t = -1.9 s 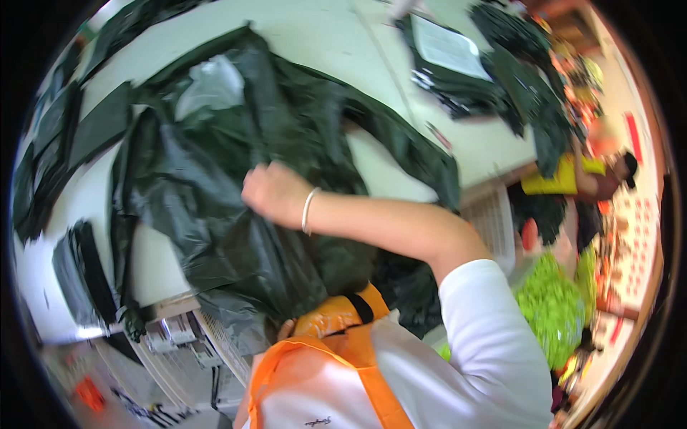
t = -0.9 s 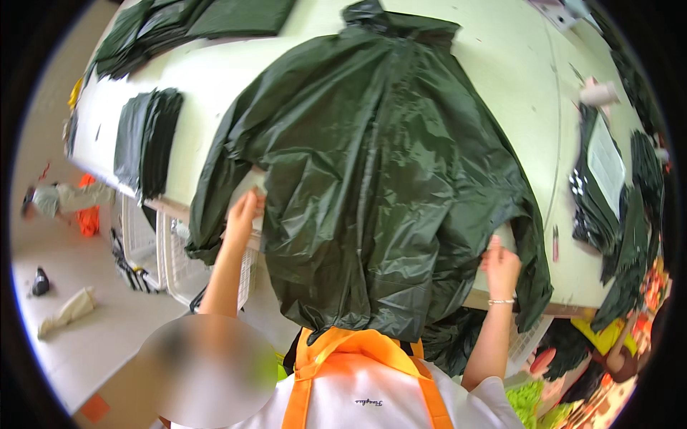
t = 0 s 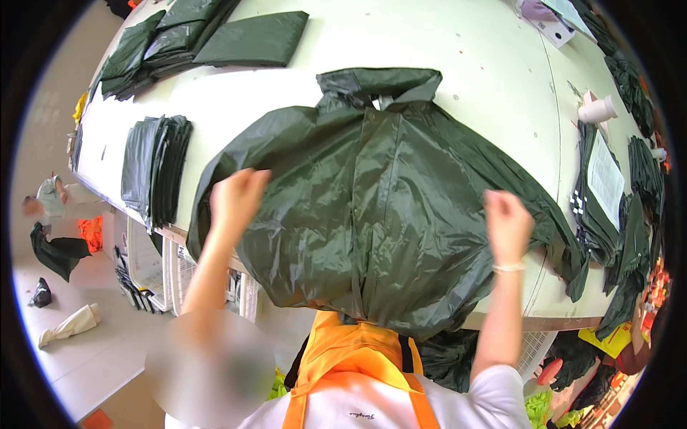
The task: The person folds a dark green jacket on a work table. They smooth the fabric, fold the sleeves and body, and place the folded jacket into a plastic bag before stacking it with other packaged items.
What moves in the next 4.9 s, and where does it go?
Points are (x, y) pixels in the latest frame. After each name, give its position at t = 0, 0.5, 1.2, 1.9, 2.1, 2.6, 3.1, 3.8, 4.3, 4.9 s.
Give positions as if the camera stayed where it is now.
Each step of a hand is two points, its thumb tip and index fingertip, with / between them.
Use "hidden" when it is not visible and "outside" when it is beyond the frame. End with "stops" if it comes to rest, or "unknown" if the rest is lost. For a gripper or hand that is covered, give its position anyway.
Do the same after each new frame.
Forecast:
dark green jacket: (367, 204) (365, 201) (360, 189) (357, 190) (358, 193) (364, 200) (384, 194) (398, 209) (368, 192) (359, 191)
small thread snips: hidden hidden hidden hidden hidden hidden hidden (555, 272) (527, 158) (367, 95)
left hand: (266, 177)/(257, 189) (360, 122)/(338, 133) (360, 121)/(363, 127) (356, 117)/(362, 117) (361, 115)/(364, 119) (365, 120)/(360, 128) (356, 111)/(357, 115) (345, 108)/(341, 109) (354, 108)/(355, 111) (360, 113)/(363, 113)
right hand: (490, 194)/(492, 198) (383, 133)/(386, 129) (368, 122)/(374, 112) (369, 113)/(372, 111) (375, 111)/(377, 112) (378, 115)/(377, 119) (527, 154)/(523, 153) (554, 274)/(555, 279) (525, 186)/(527, 182) (380, 126)/(392, 128)

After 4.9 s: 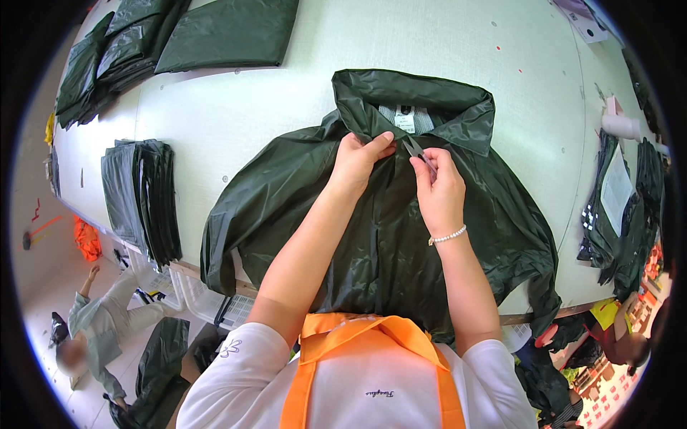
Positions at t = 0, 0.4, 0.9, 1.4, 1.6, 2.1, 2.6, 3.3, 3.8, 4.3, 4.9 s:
dark green jacket: (386, 220) (386, 221) (391, 221) (397, 225) (394, 225) (397, 218) (391, 215) (394, 221) (386, 230) (389, 223) (382, 237)
small thread snips: (420, 156) (421, 149) (570, 217) (561, 172) (497, 151) (452, 146) (448, 147) (573, 217) (575, 230) stops
left hand: (388, 135)/(391, 132) (390, 134)/(393, 134) (393, 136)/(394, 146) (435, 129)/(438, 137) (439, 140)/(443, 144) (442, 150)/(443, 150) (442, 148)/(443, 147) (350, 188)/(348, 184) (393, 110)/(384, 98) (398, 136)/(396, 142) (395, 141)/(387, 138)
right hand: (414, 158)/(427, 157) (417, 149)/(427, 149) (565, 215)/(570, 222) (556, 177)/(561, 175) (488, 149)/(492, 141) (451, 144)/(458, 141) (446, 147)/(454, 141) (568, 207)/(575, 206) (405, 144)/(410, 134) (405, 141)/(407, 139) (396, 169)/(403, 146)

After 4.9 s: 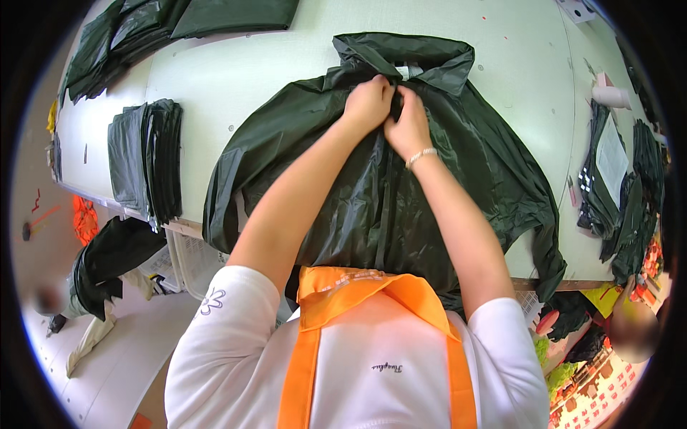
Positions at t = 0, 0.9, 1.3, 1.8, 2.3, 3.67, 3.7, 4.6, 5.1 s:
dark green jacket: (381, 182) (381, 183) (384, 166) (395, 150) (396, 149) (409, 143) (409, 139) (407, 122) (403, 121)
left hand: (391, 93)/(384, 92) (364, 201)/(354, 178) (301, 182)/(280, 154) (368, 157)/(345, 157) (379, 173)/(365, 181) (347, 257)/(343, 266) (347, 254)/(346, 261) stops
right hand: (393, 119)/(399, 99) (394, 191)/(397, 187) (458, 208)/(490, 194) (407, 178)/(414, 179) (393, 185)/(398, 181) (401, 271)/(408, 269) (397, 272)/(404, 269) (541, 214)/(541, 207) (564, 157)/(562, 159)

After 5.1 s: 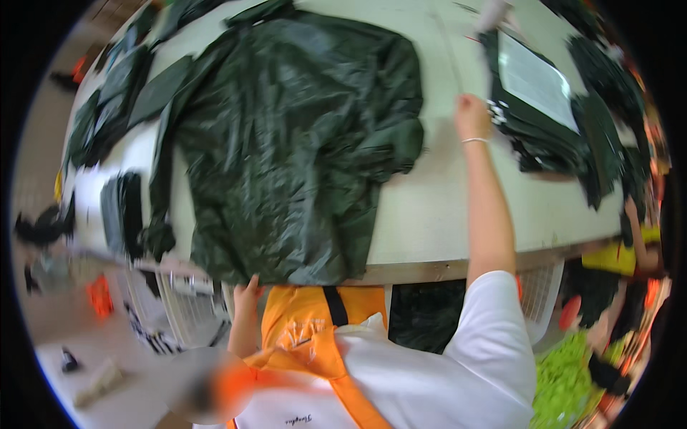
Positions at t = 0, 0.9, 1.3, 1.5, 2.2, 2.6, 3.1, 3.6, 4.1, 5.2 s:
dark green jacket: (290, 145) (258, 149) (219, 165) (209, 171) (199, 167) (199, 168) (215, 156) (197, 166) (183, 183) (237, 169)
small thread snips: hidden hidden (121, 259) (106, 256) (96, 272) (96, 267) (91, 262) (86, 257) (84, 278) (228, 257)
left hand: (256, 273)/(258, 274) (155, 232)/(151, 223) (146, 237)/(149, 233) (139, 241)/(148, 237) (135, 238)/(143, 238) (134, 240)/(142, 240) (139, 257)/(142, 231) (124, 239)/(116, 242) (121, 253)/(108, 259) (132, 278)/(136, 252)
right hand: (454, 104)/(459, 109) (254, 203)/(257, 192) (154, 234)/(157, 232) (148, 231)/(152, 237) (144, 250)/(137, 240) (147, 246)/(137, 235) (142, 202)/(141, 200) (133, 216)/(131, 217) (131, 251)/(131, 240) (276, 248)/(282, 238)

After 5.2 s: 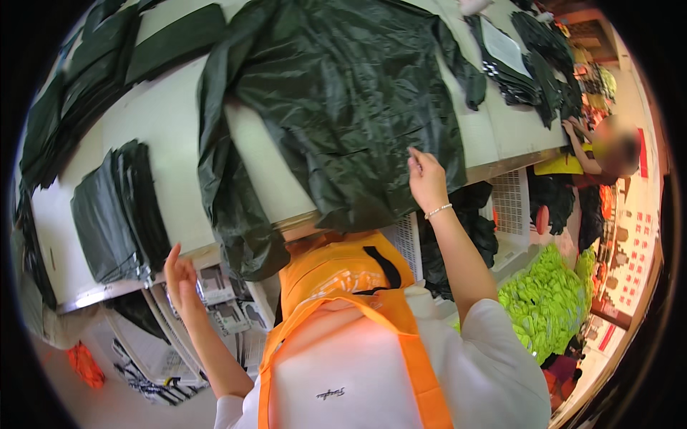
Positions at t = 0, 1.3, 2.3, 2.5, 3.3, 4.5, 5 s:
dark green jacket: (343, 97) (404, 81) (395, 87) (400, 88) (392, 88) (400, 92) (395, 93)
small thread snips: (412, 157) (501, 136) (491, 121) (494, 123) (485, 131) (499, 129) (498, 127)
left hand: (198, 281)/(184, 244) (464, 116)/(475, 101) (471, 126)/(464, 128) (479, 124)/(474, 131) (476, 128)/(473, 121) (483, 131)/(476, 125) (483, 130)/(476, 126)
right hand: (409, 160)/(409, 151) (495, 131)/(497, 119) (486, 122)/(483, 129) (489, 124)/(486, 134) (480, 132)/(481, 132) (494, 130)/(497, 124) (494, 127)/(496, 121)

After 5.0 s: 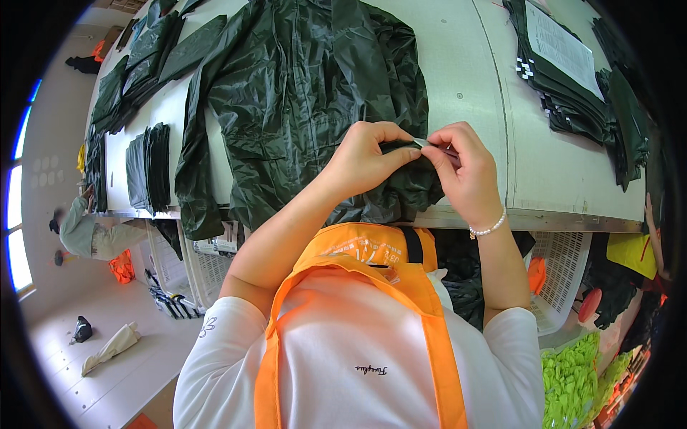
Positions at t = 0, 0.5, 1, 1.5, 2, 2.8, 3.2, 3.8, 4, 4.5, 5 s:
dark green jacket: (303, 102) (302, 101) (301, 102) (300, 101) (299, 101) (298, 102) (298, 102) (289, 107) (295, 102) (302, 109) (342, 88)
small thread snips: (438, 150) (451, 144) (464, 137) (441, 149) (445, 159) (438, 151) (458, 145) (422, 174) (476, 158) (488, 168) (477, 181)
left hand: (410, 153)/(406, 146) (409, 152)/(411, 142) (405, 159)/(414, 147) (404, 156)/(411, 144) (403, 148)/(409, 135) (407, 151)/(412, 138) (405, 146)/(415, 134) (350, 91)/(340, 84) (389, 126)/(375, 119) (385, 142)/(376, 125) (383, 139)/(388, 129)
right hand: (425, 149)/(436, 140) (433, 153)/(439, 140) (441, 144)/(444, 146) (428, 150)/(433, 143) (435, 162)/(442, 153) (424, 155)/(432, 148) (432, 167)/(432, 139) (390, 176)/(405, 157) (439, 143)/(455, 142) (478, 150)/(486, 138) (455, 170)/(475, 166)

